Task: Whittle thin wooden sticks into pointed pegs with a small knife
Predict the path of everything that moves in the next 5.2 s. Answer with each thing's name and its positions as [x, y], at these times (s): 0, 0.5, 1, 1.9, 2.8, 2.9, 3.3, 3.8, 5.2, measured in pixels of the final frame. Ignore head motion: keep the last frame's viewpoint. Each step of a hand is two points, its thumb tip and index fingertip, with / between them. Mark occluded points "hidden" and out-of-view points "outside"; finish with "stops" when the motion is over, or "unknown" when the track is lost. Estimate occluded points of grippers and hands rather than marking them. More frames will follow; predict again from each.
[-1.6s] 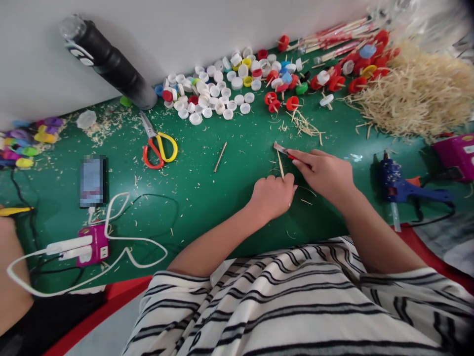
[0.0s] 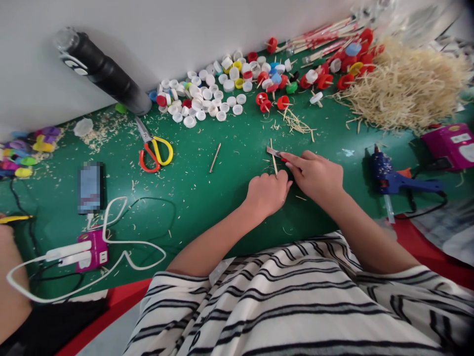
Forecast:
left hand: [289, 182]/[280, 182] [290, 183]/[281, 183] [289, 182]/[280, 184] [278, 186]/[279, 180] [294, 191]/[281, 180] [295, 190]/[281, 180] [300, 191]/[280, 183] [289, 185]/[281, 184] [296, 185]/[280, 185]
right hand: [291, 162]/[285, 153] [294, 161]/[287, 152] [288, 161]/[282, 153] [296, 167]/[289, 157] [294, 164]/[286, 155] [294, 164]/[287, 155] [293, 165]/[286, 157] [292, 164]/[285, 156] [294, 170]/[286, 163]

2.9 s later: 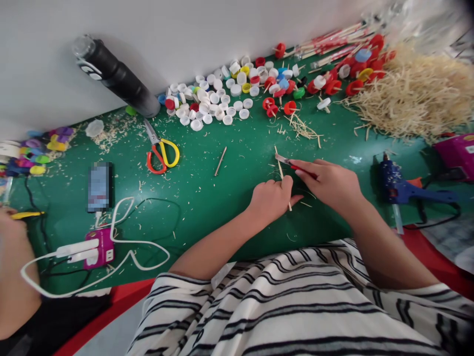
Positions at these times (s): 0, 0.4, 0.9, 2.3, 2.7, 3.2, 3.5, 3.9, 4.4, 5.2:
red utility knife: [295, 168] [294, 169] [293, 167] [295, 173] [293, 170] [290, 166] [287, 163] [292, 169] [289, 163] [291, 164]
left hand: [300, 197]/[286, 185] [306, 198]/[285, 189] [294, 191]/[286, 189] [302, 191]/[285, 190] [298, 191]/[285, 190] stops

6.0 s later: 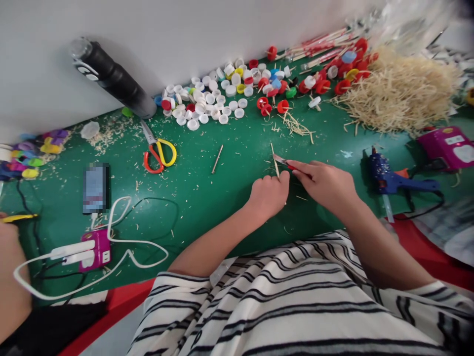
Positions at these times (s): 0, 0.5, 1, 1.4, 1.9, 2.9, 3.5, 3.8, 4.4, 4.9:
red utility knife: [292, 168] [291, 167] [288, 163] [289, 141] [294, 165] [289, 162] [285, 148] [287, 149] [288, 161] [287, 158]
right hand: [296, 171]/[289, 162] [294, 169]/[287, 162] [293, 164]/[286, 158] [292, 144]/[287, 137] [299, 168]/[293, 160] [293, 163]/[287, 156] [289, 149]/[283, 142] [291, 150]/[286, 144] [292, 162]/[286, 156] [291, 160]/[285, 152]

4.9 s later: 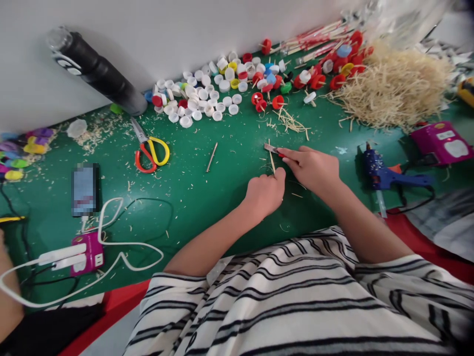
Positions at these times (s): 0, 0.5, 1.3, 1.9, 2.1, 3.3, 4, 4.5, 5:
red utility knife: [282, 155] [283, 159] [288, 148] [287, 149] [288, 150] [297, 143] [256, 156] [221, 146] [224, 146]
thin pale wooden stick: [273, 166] [275, 169] [275, 169] [275, 172] [275, 173] [254, 151] [247, 132] [207, 126] [210, 128]
left hand: [273, 186]/[276, 173] [275, 186]/[277, 177] [277, 186]/[278, 175] [286, 184]/[277, 179] [287, 181]/[279, 182] [265, 159]/[251, 161] [243, 123]/[247, 142] [193, 109]/[209, 129] [202, 112]/[214, 133]
right hand: [286, 157]/[281, 149] [287, 162]/[283, 152] [293, 151]/[289, 141] [291, 152]/[285, 142] [291, 151]/[286, 141] [298, 150]/[294, 133] [273, 174]/[276, 130] [241, 242]/[227, 216] [273, 182]/[266, 158]

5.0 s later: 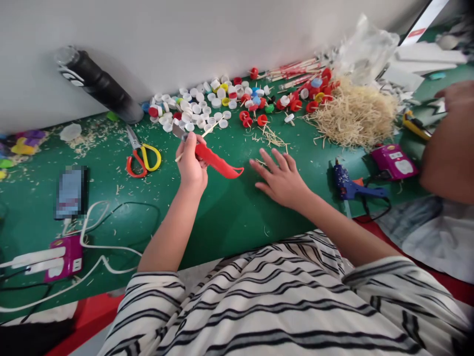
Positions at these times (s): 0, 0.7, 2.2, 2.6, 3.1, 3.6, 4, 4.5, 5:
red utility knife: [210, 156] [218, 165] [223, 170] [225, 172] [229, 174] [231, 172] [245, 178] [261, 173] [274, 168]
thin pale wooden stick: [198, 140] [210, 147] [215, 155] [216, 158] [220, 159] [224, 159] [236, 161] [238, 162] [249, 173]
small clump of wood shavings: [273, 136] [286, 130] [316, 120] [326, 118] hidden hidden hidden hidden hidden
left hand: [190, 127]/[201, 144] [206, 142]/[210, 156] [213, 151]/[217, 162] [215, 154]/[219, 165] [219, 158]/[224, 167] [227, 158]/[231, 168] [242, 171]/[245, 174] [241, 170]/[242, 164] [249, 184]/[251, 186]
right hand: [256, 190]/[249, 168] [262, 150]/[259, 129] [297, 137]/[288, 128] [312, 133]/[300, 126] [318, 143]/[311, 129] [319, 146]/[313, 136] [267, 189]/[256, 159] [266, 188]/[260, 169] [278, 174]/[270, 161]

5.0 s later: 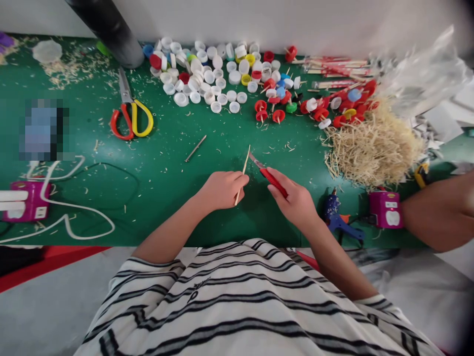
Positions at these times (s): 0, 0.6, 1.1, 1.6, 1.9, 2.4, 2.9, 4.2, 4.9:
left hand: [239, 186]/[241, 187] [253, 195]/[242, 189] [254, 196]/[242, 190] [254, 196]/[243, 190] [254, 196]/[244, 188] [257, 193]/[244, 188] [255, 191]/[245, 189] [251, 189]/[245, 191] [252, 187]/[245, 190]

